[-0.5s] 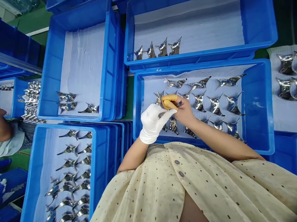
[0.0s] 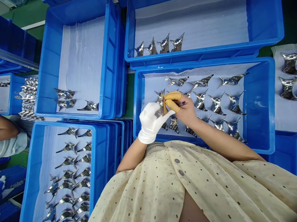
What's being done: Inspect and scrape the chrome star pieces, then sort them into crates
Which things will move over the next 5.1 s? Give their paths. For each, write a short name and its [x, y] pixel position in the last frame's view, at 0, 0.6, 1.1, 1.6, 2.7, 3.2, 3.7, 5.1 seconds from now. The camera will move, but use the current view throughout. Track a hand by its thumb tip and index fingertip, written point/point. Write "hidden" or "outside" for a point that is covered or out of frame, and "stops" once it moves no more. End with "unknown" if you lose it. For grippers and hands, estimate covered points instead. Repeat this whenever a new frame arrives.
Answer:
chrome star piece: [162, 108] [160, 101] [153, 102] [162, 97] hidden [94, 94] stops
chrome star piece: [160, 96] [160, 96] [160, 96] [160, 96] [160, 96] [160, 99] [156, 95] [154, 106]
small blue pen-like scraper: [181, 103] [183, 105] [176, 115] hidden [179, 103] [167, 98] hidden [178, 99]
left hand: [175, 110]/[162, 109] [161, 108]/[157, 106] [150, 101]/[154, 103] [147, 107]/[156, 101] unknown
right hand: [166, 102]/[162, 102] [165, 103]/[163, 102] [154, 116]/[154, 108] [172, 84]/[168, 84] [162, 108]/[159, 106] [162, 101]/[159, 98] [155, 99]/[154, 97] [156, 102]/[154, 101]

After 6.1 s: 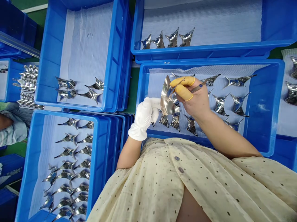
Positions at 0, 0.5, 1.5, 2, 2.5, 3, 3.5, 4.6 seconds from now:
chrome star piece: [167, 99] [167, 93] [82, 61] [98, 72] stops
chrome star piece: hidden hidden hidden [176, 98] [175, 91] [165, 103] [165, 109] [167, 115]
small blue pen-like scraper: [197, 88] [192, 93] [185, 99] [187, 105] [189, 112] [193, 90] [187, 105] [192, 114]
left hand: [148, 96]/[164, 108] [171, 111]/[164, 97] [78, 47]/[70, 58] [70, 38]/[56, 33] [161, 88]/[168, 85] [179, 115]/[171, 98] [182, 123]/[170, 111] [167, 112]/[170, 112]
right hand: [175, 87]/[172, 87] [178, 82]/[171, 81] [168, 101]/[166, 101] [171, 102]/[172, 96] [187, 103]/[186, 100] [170, 97]/[168, 92] [166, 109]/[164, 106] [179, 118]/[177, 104]

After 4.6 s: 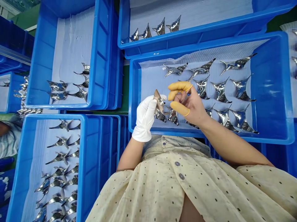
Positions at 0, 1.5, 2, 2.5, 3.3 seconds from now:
chrome star piece: [159, 103] [160, 102] [162, 102] [160, 102] [169, 94]
small blue pen-like scraper: [185, 96] hidden hidden hidden [179, 105]
right hand: [170, 102]/[167, 89] [164, 104]/[166, 104] [165, 101]/[168, 100] [165, 103]/[167, 102] [176, 75]/[169, 81]

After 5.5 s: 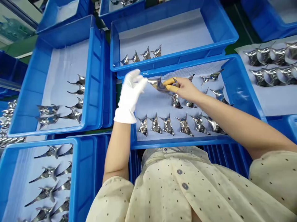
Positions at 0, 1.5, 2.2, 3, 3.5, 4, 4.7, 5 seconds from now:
chrome star piece: [158, 84] [162, 104] [161, 108] [168, 100] [151, 89] [145, 64] [169, 97] [168, 99]
small blue pen-like scraper: [176, 82] [178, 104] [179, 109] [189, 95] [182, 98] [190, 88] [185, 95] [181, 93]
left hand: [147, 76]/[140, 70] [174, 112]/[160, 111] [155, 105]/[159, 108] [165, 113]/[160, 105] [136, 81]/[137, 75] [140, 69]/[130, 72] [168, 103]/[164, 103] [168, 104]/[163, 106]
right hand: [166, 88]/[162, 86] [164, 106]/[163, 107] [162, 112]/[162, 107] [169, 95]/[171, 95] [168, 107]/[164, 106] [172, 92]/[169, 90] [168, 102]/[167, 99] [167, 97]/[162, 93]

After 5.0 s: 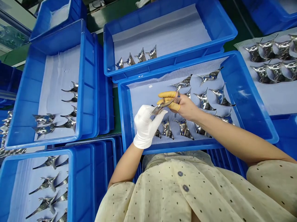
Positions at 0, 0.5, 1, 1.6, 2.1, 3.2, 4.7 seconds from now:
chrome star piece: [162, 106] [154, 102] [154, 104] [159, 54] [165, 46] [163, 50] [163, 50]
chrome star piece: [183, 84] [183, 84] [183, 84] [183, 84] [183, 84] [162, 108] [157, 107]
small blue pen-like scraper: [178, 97] [179, 100] [180, 107] [182, 54] hidden [173, 99] [178, 107]
left hand: [165, 110]/[159, 112] [156, 104]/[152, 106] [149, 99]/[153, 103] [138, 100]/[144, 97] [134, 108]/[138, 106] [161, 112]/[154, 101] unknown
right hand: [162, 103]/[158, 97] [163, 105]/[159, 103] [163, 113]/[158, 109] [164, 62]/[166, 63] [171, 53]/[171, 50] [160, 104]/[158, 103] [158, 111]/[160, 110]

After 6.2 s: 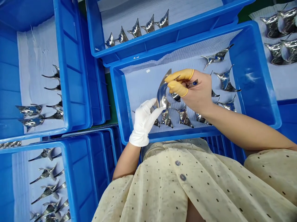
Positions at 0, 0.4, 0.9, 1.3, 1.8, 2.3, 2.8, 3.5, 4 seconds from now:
chrome star piece: [163, 91] [165, 93] [167, 91] [168, 92] [141, 83] [135, 73] [186, 4] [183, 10] [183, 10]
chrome star piece: [176, 96] [176, 96] [176, 96] [176, 96] [176, 96] [176, 96] [176, 96] [179, 92] [154, 94]
small blue pen-like scraper: [192, 84] [191, 85] [192, 84] [192, 82] [190, 84] hidden hidden hidden [184, 87]
left hand: [164, 106]/[161, 99] [171, 109]/[161, 93] [173, 108]/[160, 90] [173, 107]/[160, 91] [157, 93]/[158, 92] [149, 90]/[155, 87] [147, 95]/[153, 91] [146, 98]/[152, 94] [161, 100]/[155, 100]
right hand: [166, 85]/[168, 82] [164, 88]/[166, 87] [165, 86]/[166, 86] [166, 83]/[168, 85] [162, 97]/[158, 75] [156, 92]/[152, 91] [191, 17]/[197, 15] [179, 84]/[180, 82] [163, 100]/[161, 89]

